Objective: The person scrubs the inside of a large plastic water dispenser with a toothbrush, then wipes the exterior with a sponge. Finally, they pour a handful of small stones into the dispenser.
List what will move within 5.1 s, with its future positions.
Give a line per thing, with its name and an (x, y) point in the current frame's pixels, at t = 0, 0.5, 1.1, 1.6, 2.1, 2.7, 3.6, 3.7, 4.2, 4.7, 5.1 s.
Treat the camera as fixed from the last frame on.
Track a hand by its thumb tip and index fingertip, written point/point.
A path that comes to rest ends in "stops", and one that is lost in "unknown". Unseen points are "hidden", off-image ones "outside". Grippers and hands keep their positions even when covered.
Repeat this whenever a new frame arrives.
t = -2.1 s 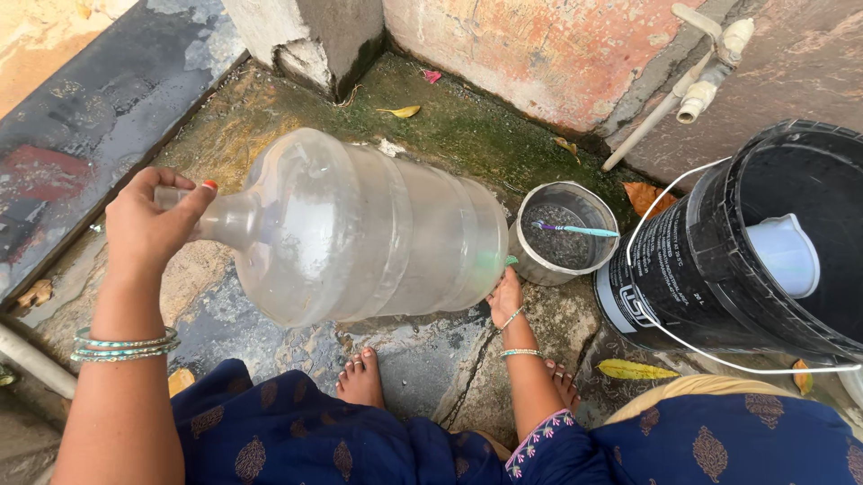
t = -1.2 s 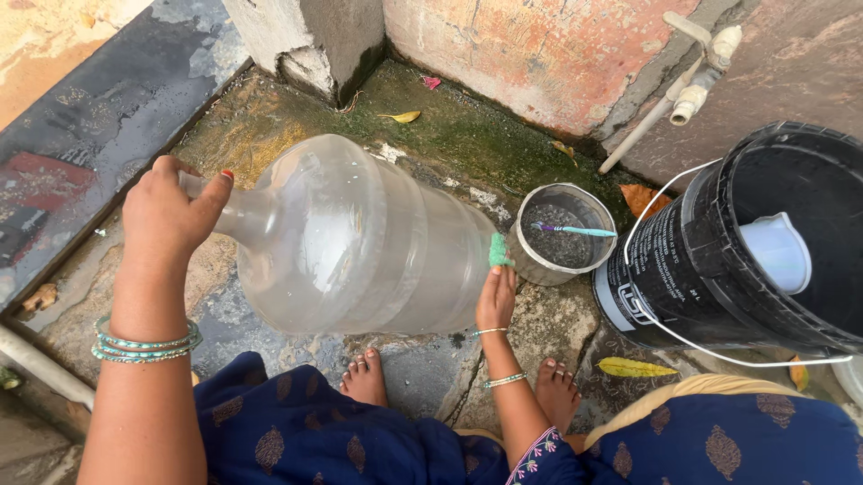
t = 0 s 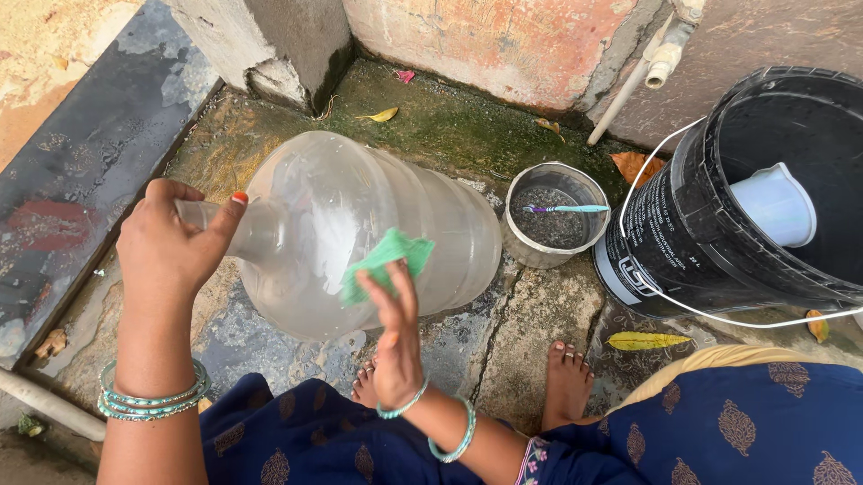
large clear plastic water jug: (359, 236) (350, 239) (353, 242) (349, 241) (352, 239) (345, 215) (330, 237) (330, 235) (332, 237) (343, 244) (355, 280)
green scrub sponge: (387, 264) (501, 267) (409, 235) (497, 243) (468, 247) (379, 264) (494, 259) (490, 244) (417, 234) (493, 269) (503, 240)
left hand: (238, 205)/(193, 205) (227, 210)/(186, 202) (232, 219)/(175, 213) (225, 203)/(178, 178) (230, 204)/(194, 187) (242, 204)/(209, 177) (205, 192)/(167, 209) (206, 188)/(168, 208) (215, 200)/(169, 202) (185, 204)/(164, 205) (326, 238)/(297, 209)
right hand: (402, 328)/(383, 265) (512, 248)/(496, 244) (423, 288)/(409, 234) (489, 252)/(495, 232) (456, 269)/(466, 239) (393, 310)/(396, 256) (520, 241)/(507, 246) (501, 240)/(494, 238) (423, 282)/(414, 239) (492, 246)/(495, 254) (465, 247)/(504, 237)

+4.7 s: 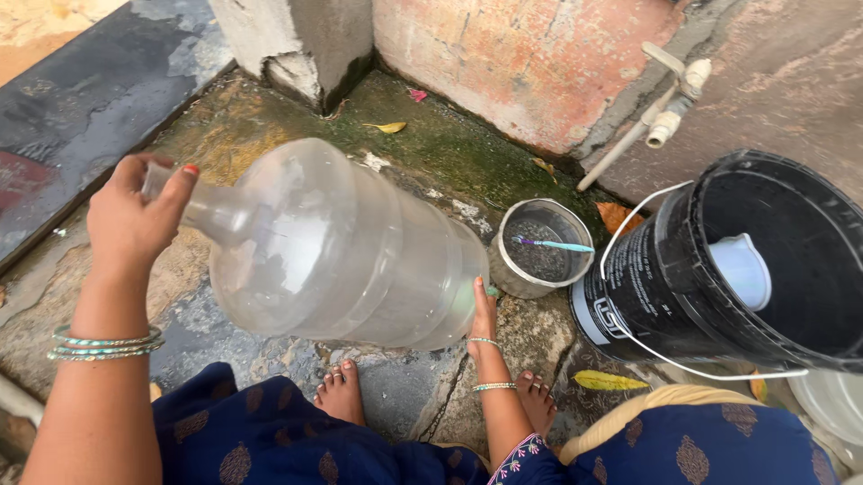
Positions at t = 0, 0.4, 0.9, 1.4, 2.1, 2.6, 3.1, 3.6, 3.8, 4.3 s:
large clear plastic water jug: (337, 245) (340, 283) (300, 274) (300, 276) (300, 260) stops
green scrub sponge: (475, 294) (490, 267) (426, 309) (425, 222) (492, 225) (538, 227) (497, 223) (426, 210) hidden hidden
left hand: (188, 177)/(163, 176) (320, 237)/(294, 203) (403, 236)/(396, 211) (400, 236)/(394, 212) (402, 228)/(398, 208) (404, 229)/(399, 209) (406, 227)/(401, 208) (405, 225)/(402, 207) (403, 228)/(400, 208) (402, 233)/(399, 212)
right hand: (478, 272)/(478, 280) (453, 268)/(490, 264) (398, 353)/(422, 309) (459, 220)/(418, 223) (444, 274)/(414, 283) (534, 238)/(539, 231) (500, 239)/(498, 235) (451, 223)/(432, 213) (457, 232)/(427, 240) (474, 259)/(429, 254)

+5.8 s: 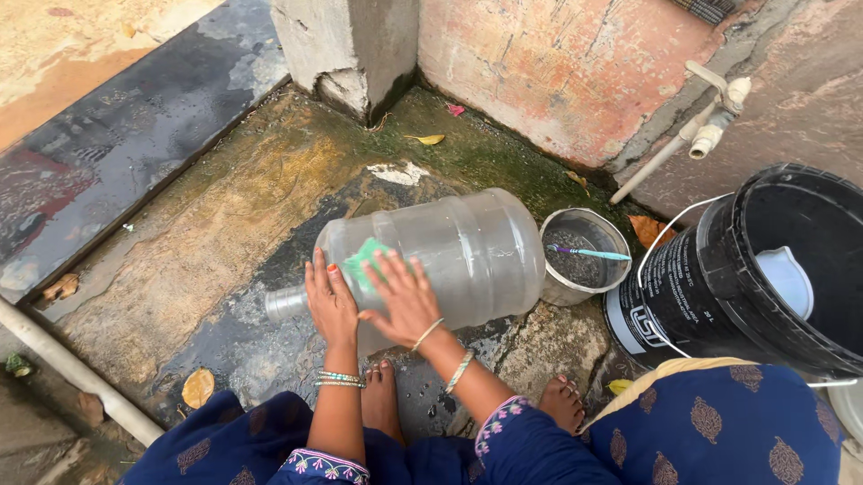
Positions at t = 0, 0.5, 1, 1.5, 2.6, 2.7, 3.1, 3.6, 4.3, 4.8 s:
large clear plastic water jug: (421, 265) (416, 260) (416, 257) (429, 278) (429, 272) (427, 273) (421, 264) (424, 285) (423, 280) (416, 273)
green scrub sponge: (367, 264) (411, 262) (537, 252) (511, 217) (405, 295) (479, 273) (551, 270) (407, 260) (497, 274) (484, 270)
left hand: (334, 262)/(319, 245) (336, 251)/(313, 235) (314, 283)/(296, 268) (345, 260)/(310, 255) (344, 242)/(318, 239) (340, 242)/(317, 236) (321, 278)/(307, 271) (338, 258)/(305, 253) (343, 257)/(318, 236) (310, 250)/(301, 236)
right hand: (368, 306)/(376, 258) (383, 297)/(412, 253) (509, 242)/(534, 233) (463, 237)/(490, 216) (392, 322)/(409, 274) (460, 287)/(489, 252) (541, 249)/(549, 259) (389, 288)/(409, 251) (460, 278)/(500, 250) (455, 279)/(489, 244)

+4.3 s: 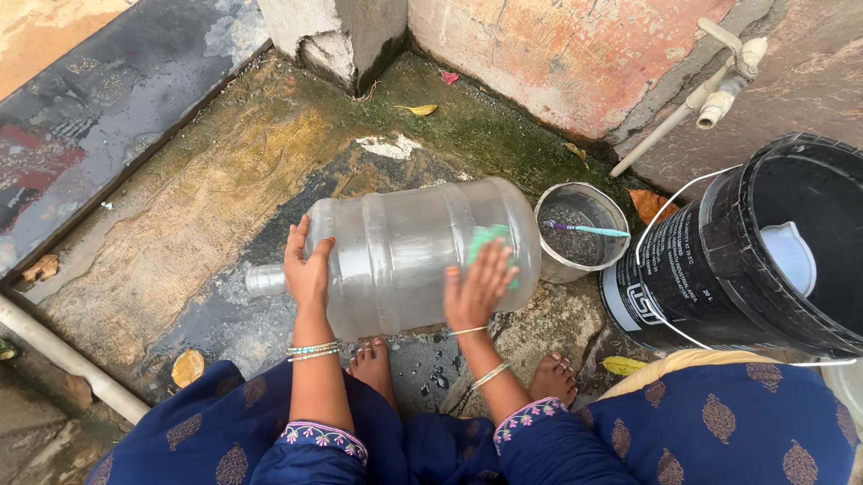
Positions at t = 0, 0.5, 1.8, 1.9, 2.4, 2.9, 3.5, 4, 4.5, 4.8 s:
large clear plastic water jug: (415, 257) (408, 251) (414, 251) (415, 249) (407, 242) (404, 250) (397, 246) (401, 193) (429, 199) (448, 204)
green scrub sponge: (491, 251) (478, 247) (513, 227) (545, 238) (375, 284) (547, 300) stops
teal and purple toothbrush: (587, 229) (587, 229) (587, 229) (587, 229) (587, 229) (591, 226) (614, 236) stops
handful of small grey stones: hidden hidden hidden hidden hidden hidden hidden hidden (532, 249) (571, 222)
left hand: (331, 235)/(304, 213) (295, 228)/(285, 214) (329, 223)/(292, 222) (327, 216)/(292, 216) (321, 199)/(294, 194) (287, 212)/(227, 228) (241, 203)/(239, 207) (411, 219)/(394, 157) (462, 230)/(457, 171) (491, 231)/(490, 172)
right hand: (452, 256)/(494, 227) (448, 256)/(483, 219) (481, 245)/(510, 217) (511, 241)/(546, 225) (375, 313)/(381, 265) (584, 239)/(583, 235) (552, 237)/(569, 239) (525, 244)/(544, 226) (515, 226)/(526, 221) (587, 195)/(563, 198)

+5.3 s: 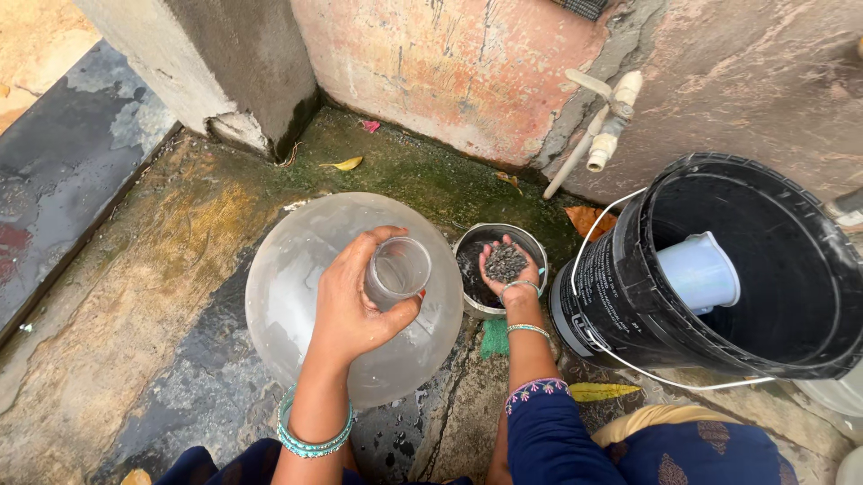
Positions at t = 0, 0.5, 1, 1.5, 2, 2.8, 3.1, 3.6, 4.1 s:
large clear plastic water jug: (355, 296) (374, 292) (400, 290) stops
handful of small grey stones: (504, 263) (526, 251) (583, 204) (585, 205) (577, 206) (580, 209) stops
left hand: (415, 297)/(398, 235) (466, 269)/(447, 219) (531, 258)/(531, 202) (532, 258)/(533, 201) (536, 258)/(535, 202) (536, 257)/(538, 202) (537, 259)/(538, 202) (537, 261)/(539, 205) (543, 262)/(539, 212)
right hand: (516, 236)/(504, 230) (540, 221)/(531, 217) (610, 180)/(598, 175) (619, 180)/(601, 177) (617, 177)/(592, 175) (622, 183)/(592, 184) (614, 191)/(594, 186) (610, 196)/(594, 191) (619, 189)/(594, 186)

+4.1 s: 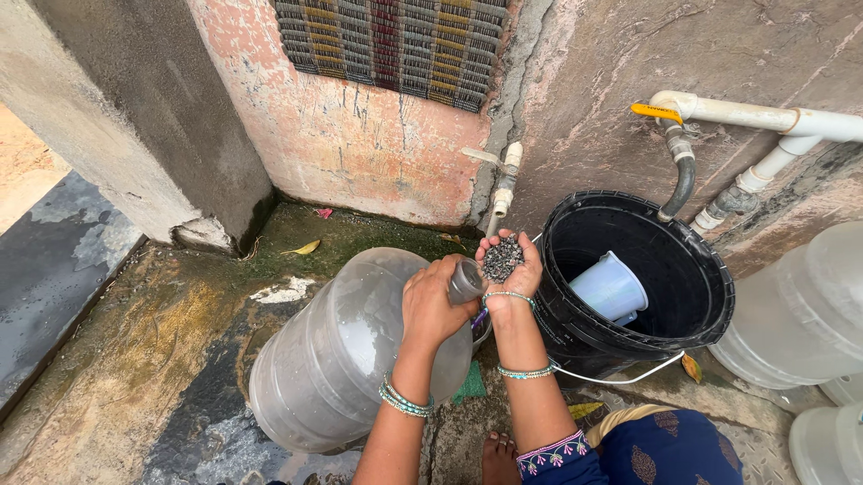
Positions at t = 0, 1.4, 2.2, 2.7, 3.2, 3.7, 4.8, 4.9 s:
large clear plastic water jug: (356, 348) (355, 351) (324, 367) (308, 352) (313, 348) (313, 348) (339, 336) (349, 334)
handful of small grey stones: (502, 259) (489, 261) (475, 263) hidden hidden hidden hidden hidden
handful of small grey stones: hidden hidden hidden hidden hidden (439, 330) (470, 304) (476, 292)
left hand: (474, 301)/(462, 260) (479, 307)/(465, 262) (461, 317)/(447, 279) (325, 348)/(301, 303) (335, 365)/(313, 316) (336, 351)/(316, 308) (375, 304)/(350, 266) (393, 303)/(372, 261)
right hand: (526, 234)/(506, 235) (527, 229)/(489, 240) (503, 230)/(489, 238) (426, 323)/(437, 303) (421, 366)/(429, 347) (426, 306)/(420, 317) (479, 281)/(472, 276) (485, 269)/(480, 264)

